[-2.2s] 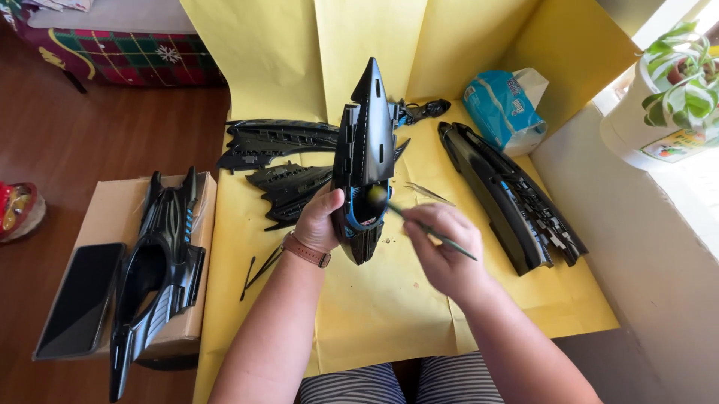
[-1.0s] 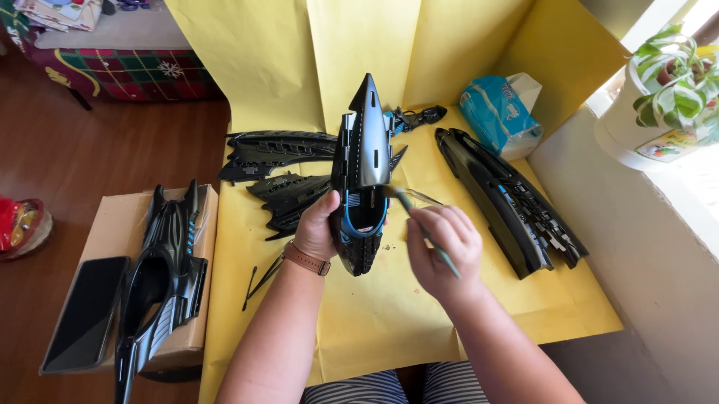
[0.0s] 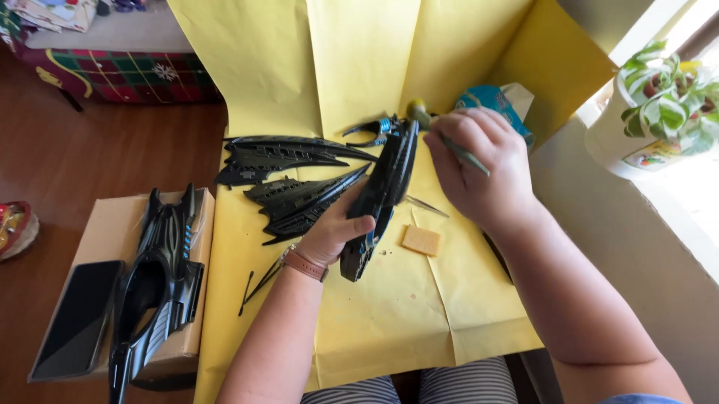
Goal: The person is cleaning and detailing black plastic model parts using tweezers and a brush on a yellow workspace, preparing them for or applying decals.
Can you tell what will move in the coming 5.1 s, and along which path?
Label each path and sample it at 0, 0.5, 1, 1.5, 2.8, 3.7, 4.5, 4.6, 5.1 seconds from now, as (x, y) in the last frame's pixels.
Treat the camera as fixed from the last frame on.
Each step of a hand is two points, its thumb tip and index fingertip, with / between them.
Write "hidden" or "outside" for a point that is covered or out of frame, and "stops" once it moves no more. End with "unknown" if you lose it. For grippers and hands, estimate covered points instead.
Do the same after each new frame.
black model hull with blue-rimmed cockpit: (382, 195) (384, 191) (374, 190) (359, 183) (352, 188) (365, 195) (355, 197) stops
green-handled brush with yellow bristles: (448, 140) (475, 116) (478, 126) (436, 201) (428, 240) (414, 292) (435, 248) (453, 200) (433, 210)
left hand: (376, 224)/(380, 177) (380, 224)/(382, 174) (359, 218)/(378, 182) (333, 197)/(381, 178) (334, 188)/(346, 168) (345, 188)/(359, 174) (349, 191)/(372, 195) (343, 190)/(374, 201) (341, 191)/(372, 204)
right hand: (429, 135)/(435, 133) (451, 115)/(450, 124) (459, 120)/(454, 114) (415, 201)/(412, 205) (404, 243)/(402, 244) (397, 295)/(389, 293) (417, 251)/(409, 246) (438, 198)/(430, 188) (416, 212)/(411, 199)

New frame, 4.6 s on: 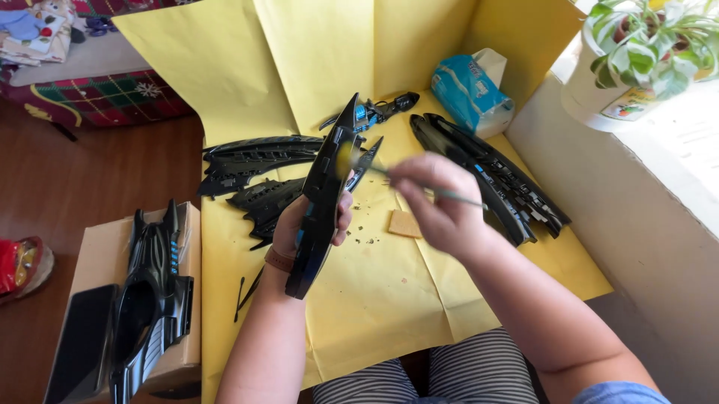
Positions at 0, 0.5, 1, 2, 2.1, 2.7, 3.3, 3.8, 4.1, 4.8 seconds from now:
black model hull with blue-rimmed cockpit: (325, 195) (321, 193) (310, 187) (309, 191) (309, 186) (302, 179) (315, 171) (310, 167) (304, 166) (317, 165)
green-handled brush with yellow bristles: (413, 183) (396, 196) (385, 215) (384, 206) (388, 204) (379, 237) (374, 253) (397, 206) (367, 205) (404, 222)
left hand: (311, 188)/(346, 194) (311, 188)/(347, 197) (297, 191)/(342, 169) (299, 182)/(345, 174) (297, 182)/(341, 177) (286, 186)/(332, 157) (295, 175)/(310, 166) (287, 178)/(288, 153) (288, 179)/(296, 157) (302, 190)/(341, 168)
right hand: (398, 184)/(390, 174) (379, 200)/(373, 188) (373, 215)/(365, 209) (374, 200)/(367, 195) (376, 206)/(370, 194) (367, 241)/(357, 230) (359, 258)/(354, 247) (381, 214)/(376, 190) (335, 224)/(356, 185) (401, 216)/(384, 211)

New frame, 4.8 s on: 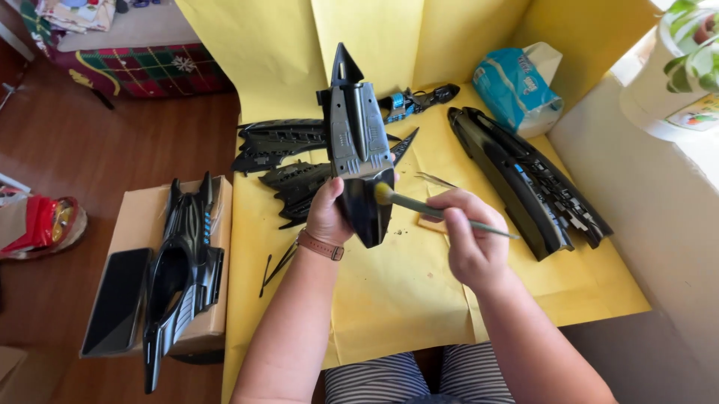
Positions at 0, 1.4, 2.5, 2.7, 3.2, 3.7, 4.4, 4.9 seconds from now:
black model hull with blue-rimmed cockpit: (358, 148) (365, 143) (385, 165) (393, 171) (397, 179) (393, 181) (374, 177) (387, 156)
green-handled brush with yellow bristles: (445, 214) (417, 247) (478, 171) (471, 200) (559, 143) (540, 153) (508, 153) (513, 179)
left hand: (342, 173)/(382, 154) (355, 185)/(362, 144) (367, 208)/(379, 166) (375, 215)/(384, 168) (377, 231)/(387, 166) (368, 229)/(384, 176) (335, 208)/(403, 187) (386, 202)/(375, 146)
right hand: (442, 208)/(424, 202) (411, 252)/(408, 250) (473, 176)/(463, 164) (469, 197)/(451, 193) (558, 146)/(546, 131) (542, 174)/(528, 148) (508, 155)/(490, 143) (516, 176)/(496, 174)

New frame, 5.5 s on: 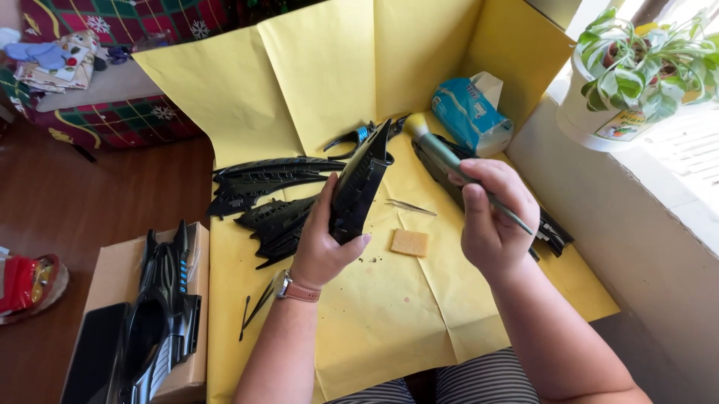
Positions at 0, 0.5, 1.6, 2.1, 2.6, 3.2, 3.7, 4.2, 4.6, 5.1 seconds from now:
black model hull with blue-rimmed cockpit: (357, 189) (357, 190) (367, 189) (368, 188) (374, 187) (371, 191) (372, 191) (342, 194) (359, 202) (360, 207)
green-handled brush with yellow bristles: (467, 177) (427, 209) (471, 186) (441, 204) (407, 239) (481, 179) (483, 183) (443, 245) stops
left hand: (366, 236)/(330, 171) (363, 240)/(338, 177) (371, 235)/(338, 173) (369, 230)/(337, 171) (361, 221)/(337, 173) (355, 217)/(339, 176) (352, 210)/(340, 177) (324, 217)/(304, 184) (344, 234)/(323, 194) (341, 230)/(333, 198)
right hand: (468, 183)/(460, 168) (429, 215)/(419, 209) (467, 193)/(463, 178) (437, 214)/(431, 206) (398, 245)/(397, 240) (481, 177)/(468, 179) (481, 188)/(473, 178) (425, 296)/(438, 245) (370, 236)/(400, 167) (362, 210)/(394, 174)

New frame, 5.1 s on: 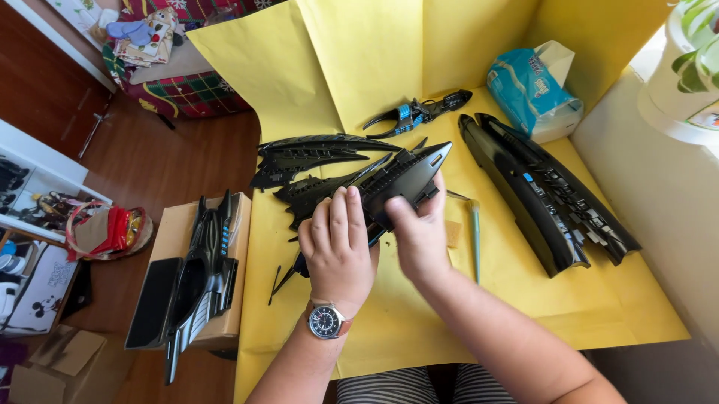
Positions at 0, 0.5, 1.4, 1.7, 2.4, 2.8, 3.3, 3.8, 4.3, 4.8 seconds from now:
black model hull with blue-rimmed cockpit: (384, 196) (391, 201) (383, 236) (390, 234) (394, 233) (379, 233) (383, 231) (371, 255) (366, 289) (339, 282)
left hand: (361, 219)/(352, 188) (365, 225)/(361, 189) (365, 292)/(358, 274) (360, 299)/(358, 280) (364, 301)/(356, 279) (368, 307)/(372, 278) (360, 307)/(367, 337) (385, 316)/(391, 233) (299, 221)/(309, 196) (302, 254)/(337, 225)
right hand: (387, 199)/(427, 162) (431, 176)/(421, 156) (393, 288)/(388, 214) (476, 215)/(476, 131) (487, 169)/(496, 132) (384, 273)/(351, 244) (371, 291)/(376, 246) (346, 298)/(361, 255) (401, 306)/(346, 289) (382, 253)/(369, 251)

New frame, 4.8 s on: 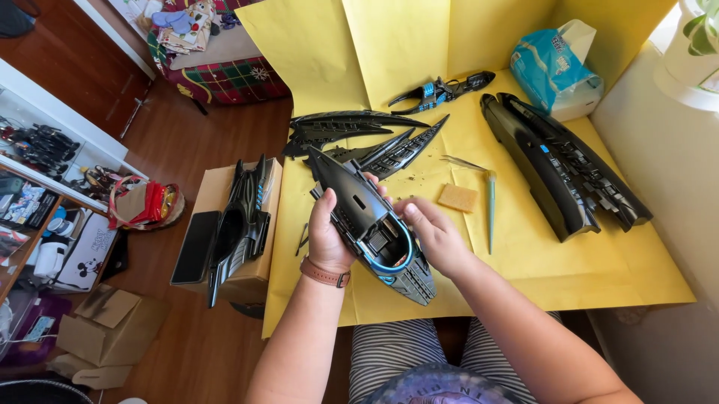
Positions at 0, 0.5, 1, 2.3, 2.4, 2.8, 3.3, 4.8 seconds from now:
black model hull with blue-rimmed cockpit: (366, 222) (346, 204) (349, 201) (399, 178) (396, 180) (374, 204) (388, 213) (296, 236)
left hand: (336, 193)/(367, 174) (303, 181)/(322, 158) (324, 183)/(330, 155) (393, 230)/(381, 230) (390, 232)/(375, 222) (387, 228)/(374, 207) (392, 228)/(384, 212) (314, 251)/(316, 227)
right hand: (405, 205)/(393, 206) (368, 325)/(358, 284) (377, 268)/(382, 201) (426, 241)/(437, 225) (414, 250)/(425, 233) (403, 261)/(428, 213) (431, 262)/(422, 203) (482, 246)/(480, 236)

